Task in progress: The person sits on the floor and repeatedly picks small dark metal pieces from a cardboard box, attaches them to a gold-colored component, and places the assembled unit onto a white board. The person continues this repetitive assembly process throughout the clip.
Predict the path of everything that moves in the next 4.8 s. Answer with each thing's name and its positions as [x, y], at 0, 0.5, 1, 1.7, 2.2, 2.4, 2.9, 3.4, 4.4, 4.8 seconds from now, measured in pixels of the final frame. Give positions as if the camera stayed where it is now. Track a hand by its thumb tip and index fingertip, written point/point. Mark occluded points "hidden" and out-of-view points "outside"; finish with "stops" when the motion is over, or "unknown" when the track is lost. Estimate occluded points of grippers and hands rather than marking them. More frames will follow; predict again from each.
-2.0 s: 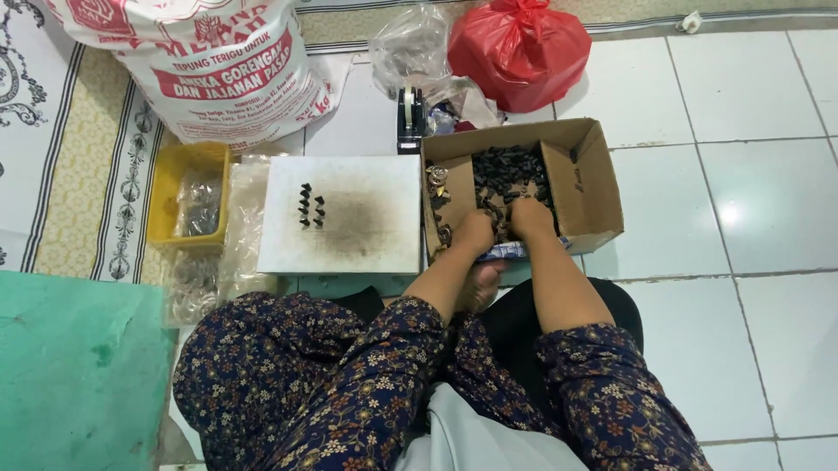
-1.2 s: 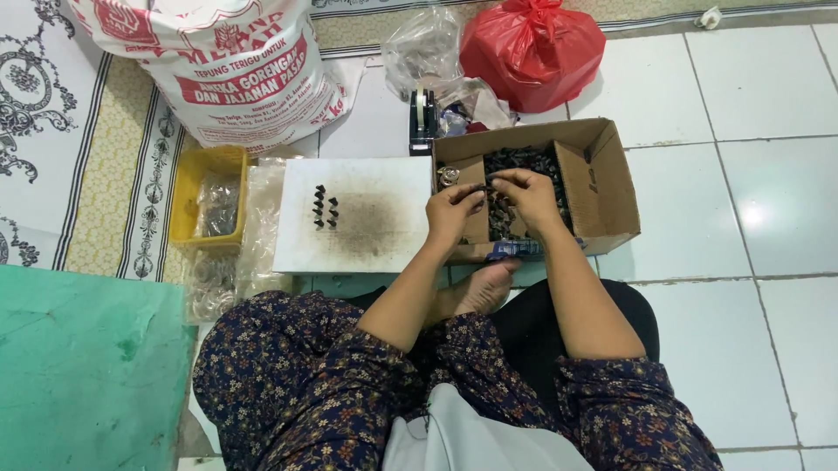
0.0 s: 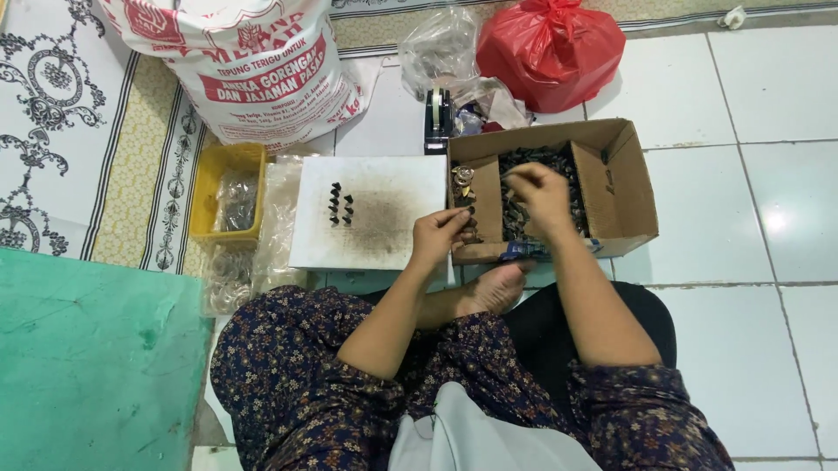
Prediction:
small black clip: [469, 209] [457, 213] [454, 216] [441, 220] [363, 198] [348, 185] [343, 183] [345, 193] stops
left hand: [469, 214]/[467, 210] [453, 214]/[454, 212] [451, 216]/[452, 214] [436, 222]/[438, 217] [352, 195]/[352, 196] [326, 189]/[328, 164] [328, 193]/[330, 165] [446, 184]/[450, 172] [494, 204]/[494, 188] [493, 196]/[488, 189]
right hand: [508, 181]/[509, 176] [463, 201]/[466, 194] [460, 208]/[459, 202] [438, 220]/[443, 216] [367, 202]/[369, 190] [352, 187]/[351, 179] [359, 187]/[347, 178] [526, 162]/[525, 150] [502, 203]/[503, 191] [498, 191]/[499, 189]

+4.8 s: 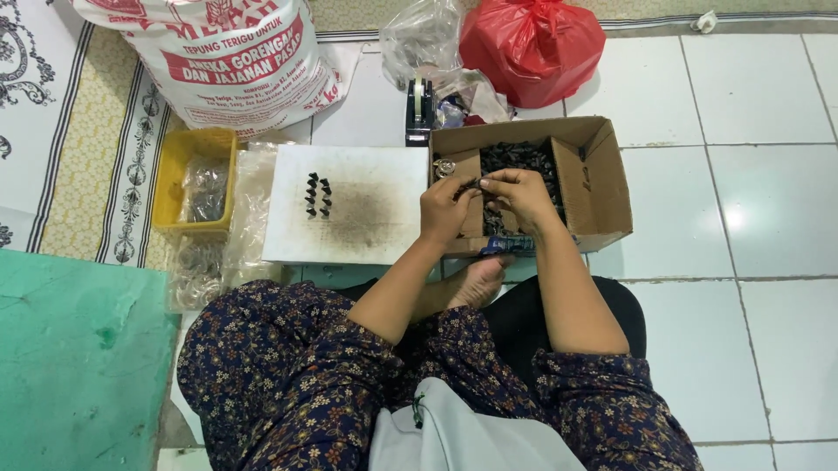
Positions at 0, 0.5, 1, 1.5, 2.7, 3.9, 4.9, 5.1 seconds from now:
small black clip: [477, 184] [471, 184] [464, 184] [461, 185] [439, 191] [367, 190] [325, 172] [325, 172]
left hand: [476, 188]/[471, 181] [470, 187]/[467, 184] [463, 186]/[459, 184] [455, 185]/[453, 183] [432, 193]/[432, 191] [358, 189]/[358, 189] [361, 161]/[358, 140] [425, 171]/[428, 158]
right hand: [481, 183]/[482, 182] [475, 177]/[475, 181] [467, 179]/[469, 182] [462, 180]/[463, 182] [441, 179]/[441, 177] [364, 195]/[367, 185] [393, 159]/[385, 146] [494, 154]/[494, 144]

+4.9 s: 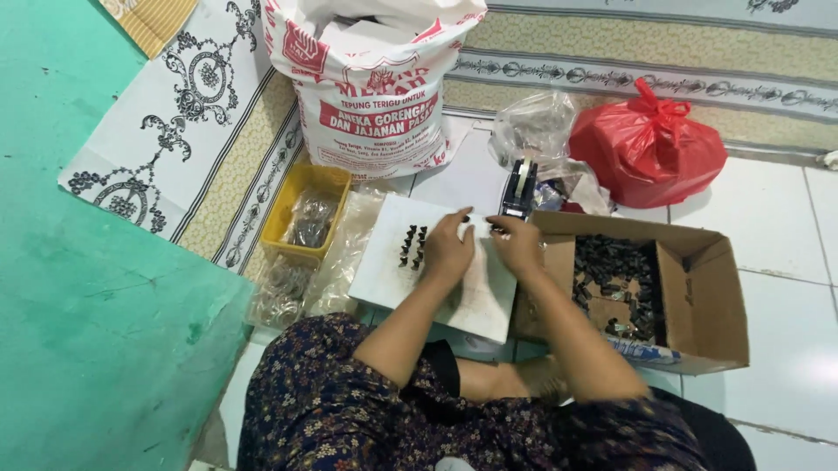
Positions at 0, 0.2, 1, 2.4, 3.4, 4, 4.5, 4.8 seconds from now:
small black clip: hidden hidden [582, 290] [587, 284] [593, 274] [596, 275] [572, 272] [554, 279]
left hand: [469, 228]/[471, 208] [527, 250]/[531, 238] [574, 301]/[581, 290] [588, 295]/[583, 284] [594, 279]/[587, 276] [592, 278]/[590, 274] [566, 279]/[563, 270] [549, 283]/[547, 273]
right hand: [494, 232]/[489, 218] [596, 248]/[596, 238] [591, 297]/[592, 288] [604, 286]/[595, 283] [603, 275]/[597, 275] [608, 273]/[606, 272] [588, 269]/[589, 262] [569, 278]/[569, 276]

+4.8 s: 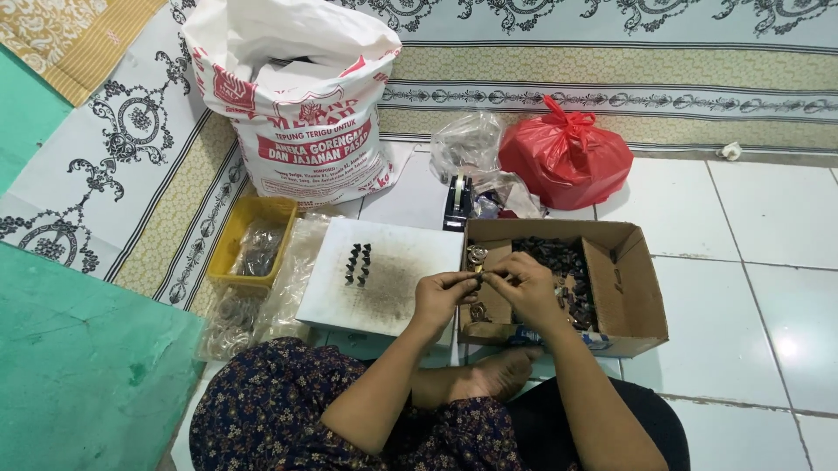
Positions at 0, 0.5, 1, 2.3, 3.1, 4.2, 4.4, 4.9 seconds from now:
small black clip: [478, 277] [448, 297] [383, 295] [368, 280] stops
small black clip: hidden hidden hidden [530, 271] [527, 276] [457, 278] [440, 283] [432, 304]
left hand: [475, 282]/[474, 274] [442, 300]/[443, 293] [380, 295]/[379, 290] [509, 288]/[508, 285] [520, 280]/[527, 271] [456, 285]/[453, 280] [440, 290]/[437, 285] [427, 308]/[427, 302]
right hand: [488, 274]/[487, 272] [452, 301]/[452, 293] [382, 298]/[385, 288] [541, 276]/[539, 268] [529, 282]/[529, 274] [461, 274]/[465, 266] [442, 278]/[446, 272] [434, 311]/[436, 304]

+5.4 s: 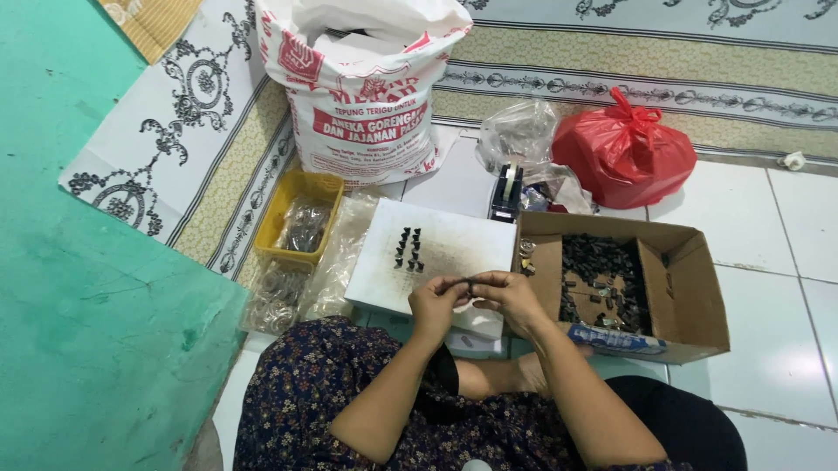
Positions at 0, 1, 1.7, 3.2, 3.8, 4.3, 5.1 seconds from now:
small black clip: [469, 285] hidden [424, 258] stops
small black clip: hidden hidden hidden [575, 283] [534, 295] [495, 300] [431, 248]
left hand: [464, 288]/[463, 281] [438, 265]/[448, 244] [591, 306]/[585, 311] [575, 292]/[570, 281] [535, 302]/[532, 292] [493, 304]/[494, 297] [412, 251]/[426, 231]
right hand: [467, 290]/[469, 281] [464, 257]/[462, 242] [608, 306]/[605, 303] [590, 279]/[592, 270] [552, 294]/[549, 294] [498, 306]/[502, 298] [432, 248]/[432, 241]

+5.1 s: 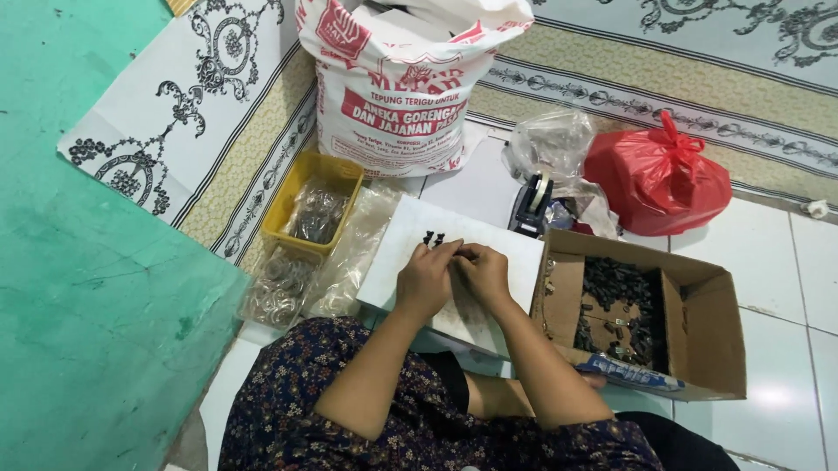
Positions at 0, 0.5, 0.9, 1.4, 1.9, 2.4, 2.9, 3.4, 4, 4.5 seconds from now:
small black clip: hidden hidden hidden [606, 305] [624, 298] [631, 319] [621, 318] [581, 320] [539, 323] [527, 329]
left hand: [443, 265]/[461, 245] [452, 271]/[470, 253] [559, 297]/[570, 286] [603, 311]/[596, 312] [625, 297]/[611, 293] [635, 327]/[630, 314] [624, 325]/[617, 317] [582, 321]/[575, 317] [533, 321]/[532, 317] [520, 327]/[519, 322]
right hand: [456, 258]/[456, 251] [472, 262]/[468, 247] [618, 282]/[619, 274] [611, 305]/[616, 302] [622, 304]/[622, 299] [636, 321]/[638, 315] [620, 314]/[615, 312] [597, 307]/[598, 302] [553, 316]/[551, 319] [531, 334]/[532, 331]

